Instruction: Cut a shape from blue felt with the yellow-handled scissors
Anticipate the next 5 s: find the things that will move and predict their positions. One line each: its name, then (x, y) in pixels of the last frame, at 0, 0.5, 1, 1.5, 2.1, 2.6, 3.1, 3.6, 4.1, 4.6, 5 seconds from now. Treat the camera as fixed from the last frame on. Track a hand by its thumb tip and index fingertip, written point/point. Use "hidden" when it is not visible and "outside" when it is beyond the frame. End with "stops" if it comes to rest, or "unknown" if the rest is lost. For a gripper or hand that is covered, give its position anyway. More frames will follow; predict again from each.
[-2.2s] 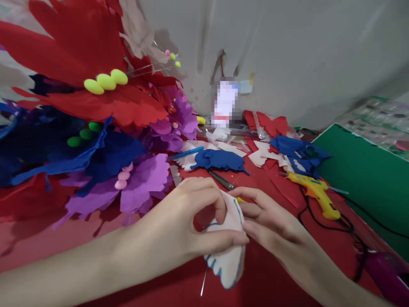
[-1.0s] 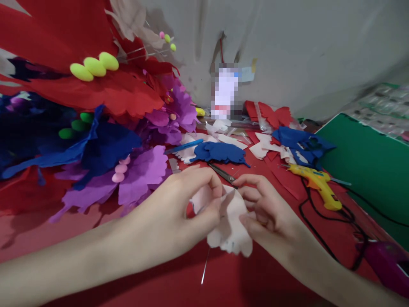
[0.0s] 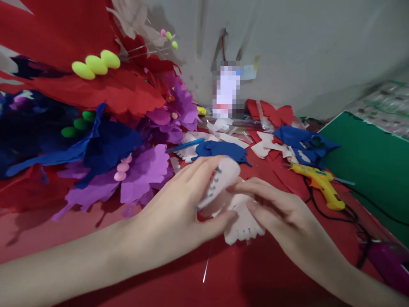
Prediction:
white felt butterfly cutout with blue outline: (220, 183) (225, 159) (227, 170) (237, 197) (236, 220) (259, 162) (270, 156) (272, 174) (266, 202) (274, 211) (266, 201)
plain white felt butterfly cutout: (228, 207) (235, 191) (238, 199) hidden hidden (250, 219) (250, 287) (245, 275) (242, 259) (233, 239) (229, 241)
plain white felt butterfly cutout: hidden hidden hidden hidden hidden (250, 219) (250, 287) (245, 275) (242, 259) (233, 239) (229, 241)
left hand: (231, 206)/(233, 173) (205, 184)/(219, 170) (191, 168)/(217, 140) (223, 190)/(227, 189) (227, 193)/(232, 201) (226, 224)/(241, 244) (247, 282)/(235, 298) (235, 254)/(239, 277) (213, 227)/(235, 264) (209, 213)/(230, 241) (213, 222)/(224, 247)
right hand: (246, 203)/(229, 195) (260, 191)/(245, 176) (262, 192)/(248, 188) (253, 204)/(239, 220) (267, 230)/(266, 217) (277, 181)/(269, 149) (269, 168)/(255, 160) (269, 182)/(261, 184) (250, 201)/(244, 187) (270, 189)/(258, 194) (251, 193)/(244, 195)

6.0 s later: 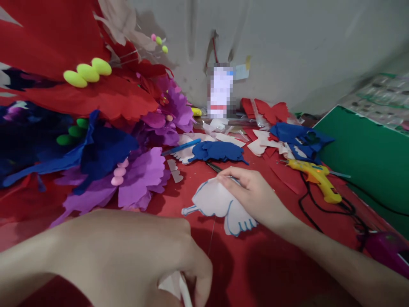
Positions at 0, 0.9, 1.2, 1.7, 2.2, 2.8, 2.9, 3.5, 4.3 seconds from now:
white felt butterfly cutout with blue outline: (220, 205) (184, 216) stops
plain white felt butterfly cutout: (176, 287) (221, 173) (206, 184) (207, 196) (209, 193) (221, 176) (212, 185) (223, 216) (250, 169)
plain white felt butterfly cutout: (176, 287) (217, 164) (206, 184) (209, 208) (212, 217) (211, 210) (211, 216) (212, 209) (212, 198)
right hand: (217, 176)/(214, 185) (235, 173)/(230, 177) (229, 184)/(233, 191) (230, 222)/(223, 225) (228, 220)/(252, 212) (247, 160)/(249, 174) (234, 208)/(227, 175) (227, 198)/(223, 178) (227, 184)/(227, 159)

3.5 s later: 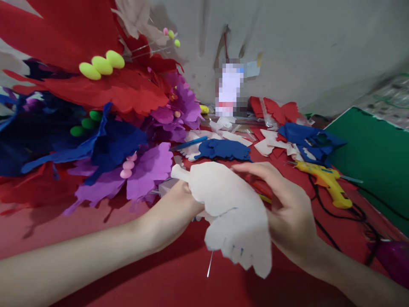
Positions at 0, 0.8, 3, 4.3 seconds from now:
plain white felt butterfly cutout: (233, 213) (263, 167) (199, 197) (202, 229)
plain white felt butterfly cutout: (221, 206) (222, 195) hidden (238, 223)
left hand: (236, 197)/(235, 208) (227, 194)/(222, 169) outside (232, 200)/(226, 202)
right hand: (236, 195)/(233, 175) (237, 181)/(236, 156) (221, 201)/(209, 178) (232, 176)/(219, 180)

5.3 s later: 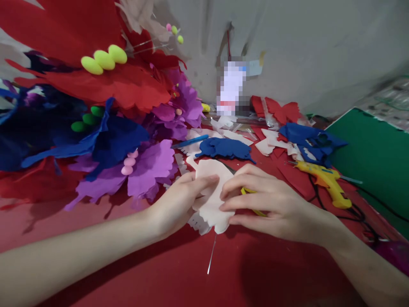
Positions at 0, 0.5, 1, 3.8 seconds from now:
plain white felt butterfly cutout: (214, 194) (215, 192) (215, 191) (222, 194)
left hand: (220, 178)/(198, 195) (224, 176)/(192, 192) (221, 176)/(216, 188) (224, 193)/(211, 179)
right hand: (230, 220)/(224, 217) (229, 204)/(232, 208) (229, 207)/(232, 208) (255, 167)/(228, 171)

